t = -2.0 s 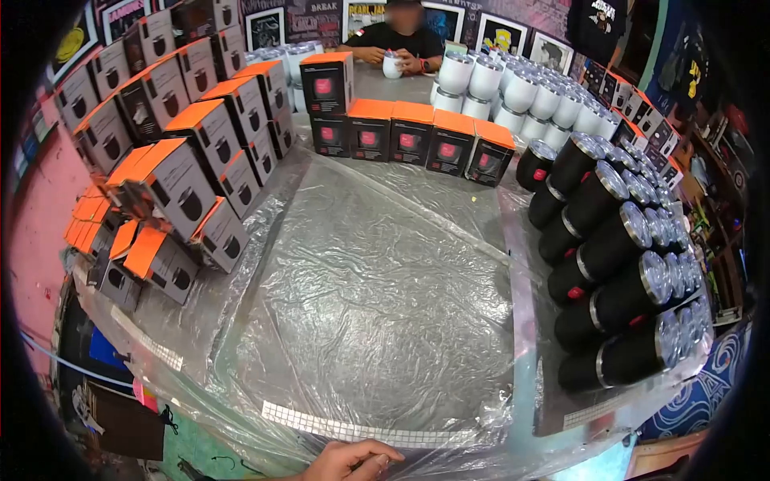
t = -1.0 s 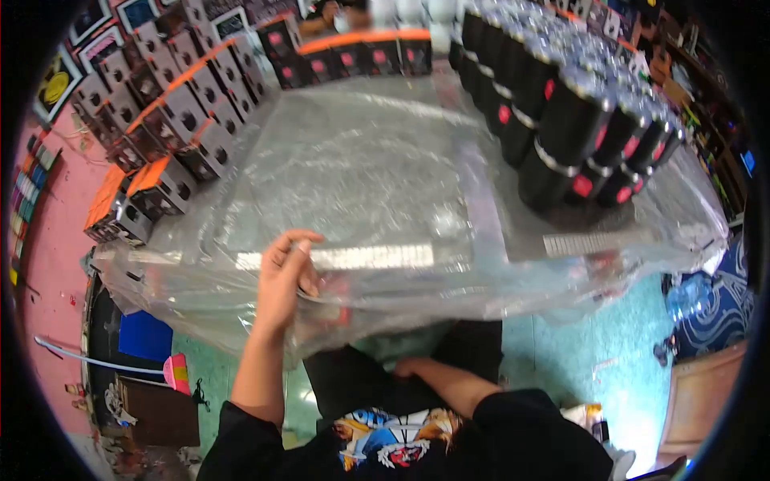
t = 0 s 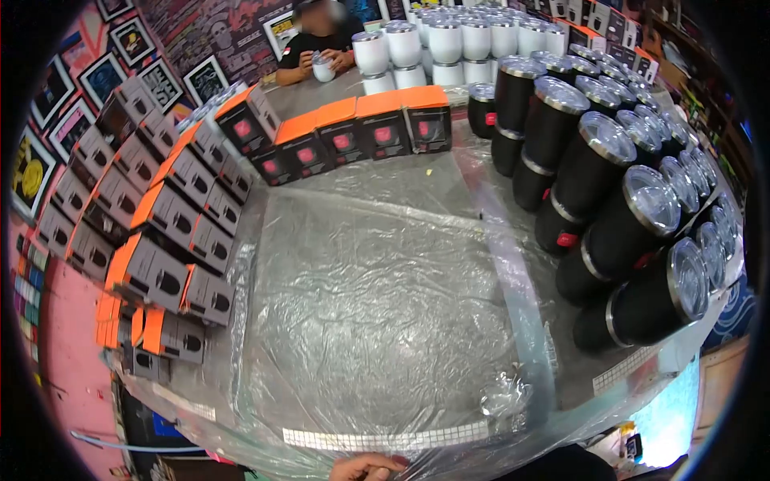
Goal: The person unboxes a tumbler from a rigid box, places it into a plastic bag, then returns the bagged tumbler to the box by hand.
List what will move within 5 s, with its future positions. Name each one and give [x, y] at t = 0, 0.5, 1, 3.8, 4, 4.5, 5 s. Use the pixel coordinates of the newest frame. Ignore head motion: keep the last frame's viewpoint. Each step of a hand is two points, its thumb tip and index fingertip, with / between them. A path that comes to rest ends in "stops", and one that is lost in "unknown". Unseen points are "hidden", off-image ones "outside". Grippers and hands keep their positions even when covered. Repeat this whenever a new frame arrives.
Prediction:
left hand: [383, 466]/[397, 466] [373, 465]/[381, 466] [370, 467]/[381, 464] unknown
right hand: [384, 434]/[383, 416] [407, 415]/[408, 393] [412, 432]/[420, 415] [407, 435]/[407, 412] [407, 431]/[408, 410] [408, 432]/[409, 405] [410, 433]/[411, 412]

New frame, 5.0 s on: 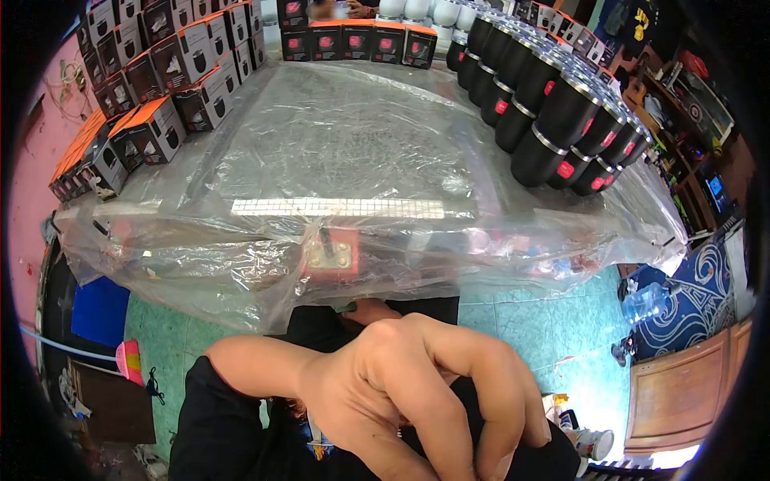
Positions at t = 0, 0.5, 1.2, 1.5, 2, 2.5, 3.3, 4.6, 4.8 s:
left hand: outside [510, 443]/[523, 412] outside outside [368, 316]/[368, 307] [367, 263]/[367, 251] [366, 303]/[366, 290] [353, 114]/[366, 107] [358, 125]/[371, 117]
right hand: [342, 317]/[345, 298] [340, 316]/[345, 299] [347, 320]/[348, 300] [386, 321]/[380, 301] [408, 298]/[410, 280] [363, 251]/[355, 242] [367, 290]/[363, 281] [562, 109]/[585, 92] [558, 110]/[581, 96]

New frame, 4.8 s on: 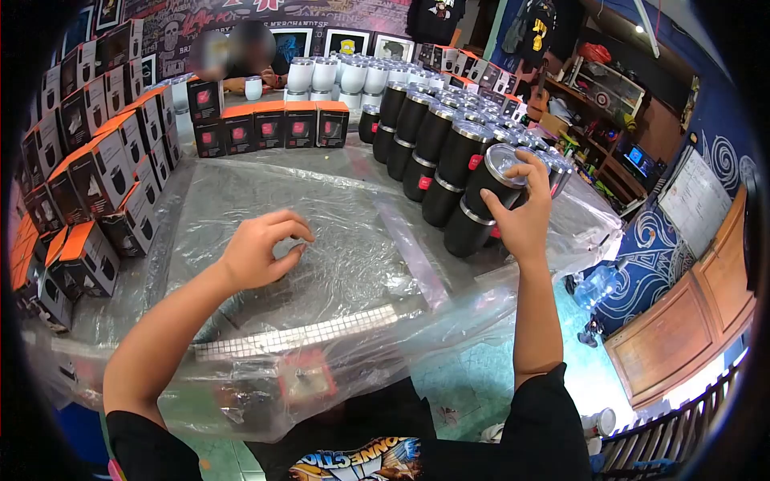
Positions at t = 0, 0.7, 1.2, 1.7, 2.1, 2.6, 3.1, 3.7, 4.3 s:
black tumbler with red logo: [496, 183] [285, 182] [277, 196] [278, 213] stops
left hand: [296, 251]/[307, 242] [311, 220]/[265, 152] [277, 210]/[259, 168] [276, 203]/[261, 180] [268, 196]/[259, 180] [257, 190]/[258, 183] [266, 192]/[256, 179] stops
right hand: [488, 193]/[509, 176] [283, 200]/[290, 167] [280, 219]/[295, 164] [279, 240]/[294, 176] [277, 234]/[290, 172] [275, 239]/[273, 179] [278, 239]/[282, 183] [277, 241]/[289, 185] [277, 238]/[293, 188]

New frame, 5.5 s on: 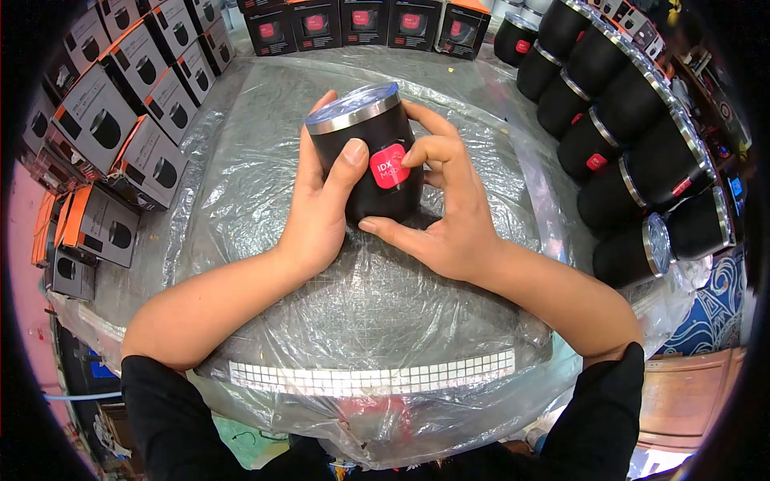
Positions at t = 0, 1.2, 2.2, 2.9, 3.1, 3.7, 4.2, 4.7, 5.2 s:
black tumbler with red logo: [368, 156] [375, 167] [373, 169] [371, 168] [371, 168] [367, 166] [348, 148] [367, 165] [376, 173]
small clear sticker film: [390, 167] [397, 195] [394, 193] [392, 188] [390, 187] [382, 179] [346, 151] [379, 176] [388, 191]
left hand: [350, 135]/[336, 96] [365, 155]/[347, 95] [358, 146]/[348, 96] [353, 140]/[351, 100] unknown
right hand: [370, 229]/[401, 137] [416, 173]/[424, 164] [413, 181]/[418, 172] [407, 186]/[415, 176] [407, 192]/[415, 181] [404, 195]/[414, 185] [399, 206]/[409, 195] [399, 203]/[395, 165] [416, 204]/[414, 186]

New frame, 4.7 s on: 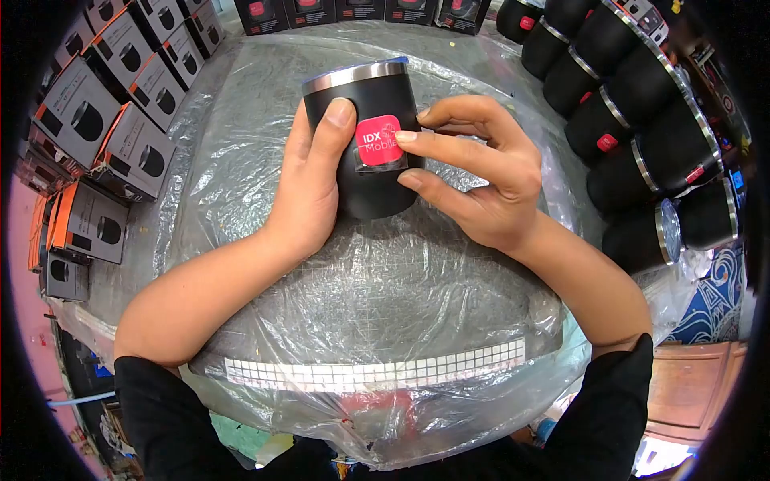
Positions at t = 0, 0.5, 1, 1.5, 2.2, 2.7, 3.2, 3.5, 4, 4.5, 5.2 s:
black tumbler with red logo: [366, 139] [376, 148] [373, 142] [376, 135] [373, 132] [378, 147] [425, 139] [467, 97] [493, 90] [495, 87] [493, 78]
tumbler box with orange lid: [72, 115] [72, 115] [72, 115] [72, 115] [72, 115] [72, 115] [72, 115] [72, 115] [74, 121] [69, 111] [334, 88]
small clear sticker film: [379, 152] [391, 168] [384, 158] [423, 216] [549, 321] hidden hidden hidden hidden hidden hidden
left hand: [335, 99]/[362, 97] [351, 102]/[369, 93] [333, 89]/[375, 95] [321, 79]/[380, 90] [324, 83]/[382, 96] [343, 115]/[354, 66] [411, 189]/[351, 59] [277, 28]/outside unknown
right hand: [403, 181]/[398, 138] [423, 182]/[420, 162] [407, 172]/[418, 153] [457, 214]/[466, 201] [555, 324]/[571, 309] [470, 288]/[486, 167] [408, 209]/[432, 107] [435, 137]/[486, 73] [456, 110]/[512, 73] [458, 111]/[518, 77] [462, 114]/[524, 67]

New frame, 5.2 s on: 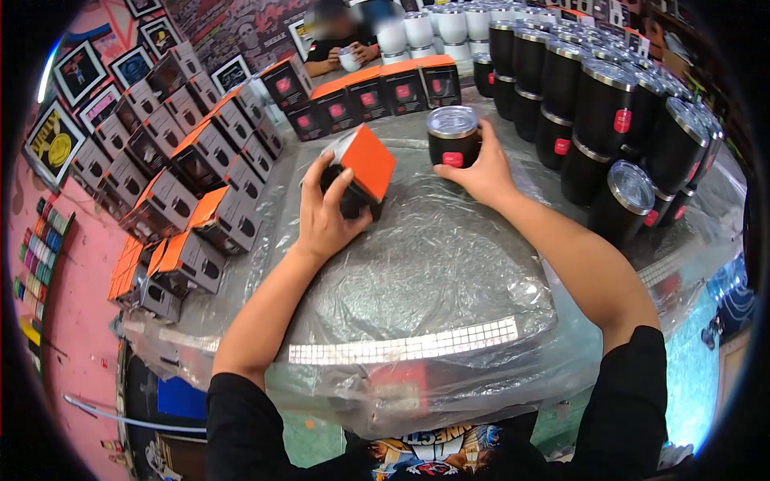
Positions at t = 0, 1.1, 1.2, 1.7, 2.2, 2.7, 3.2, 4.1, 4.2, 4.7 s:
tumbler box with orange lid: [357, 173] [383, 197] [385, 196] [382, 197] [385, 198] [381, 194] [367, 192] [377, 192] stops
left hand: [359, 204]/[345, 166] [387, 238]/[382, 222] [387, 238]/[385, 220] [383, 230]/[374, 200] [377, 233]/[379, 206] [364, 232]/[366, 200] [363, 225]/[359, 191] [369, 230]/[377, 190] [369, 231]/[379, 192] [373, 235]/[396, 202]
right hand: [437, 170]/[475, 121] [402, 226]/[405, 166] [404, 225]/[407, 166] [412, 218]/[407, 169] [407, 218]/[423, 184] [430, 192]/[432, 167] [417, 203]/[399, 191] [417, 220]/[393, 163] [415, 217]/[395, 166] [411, 226]/[405, 203]

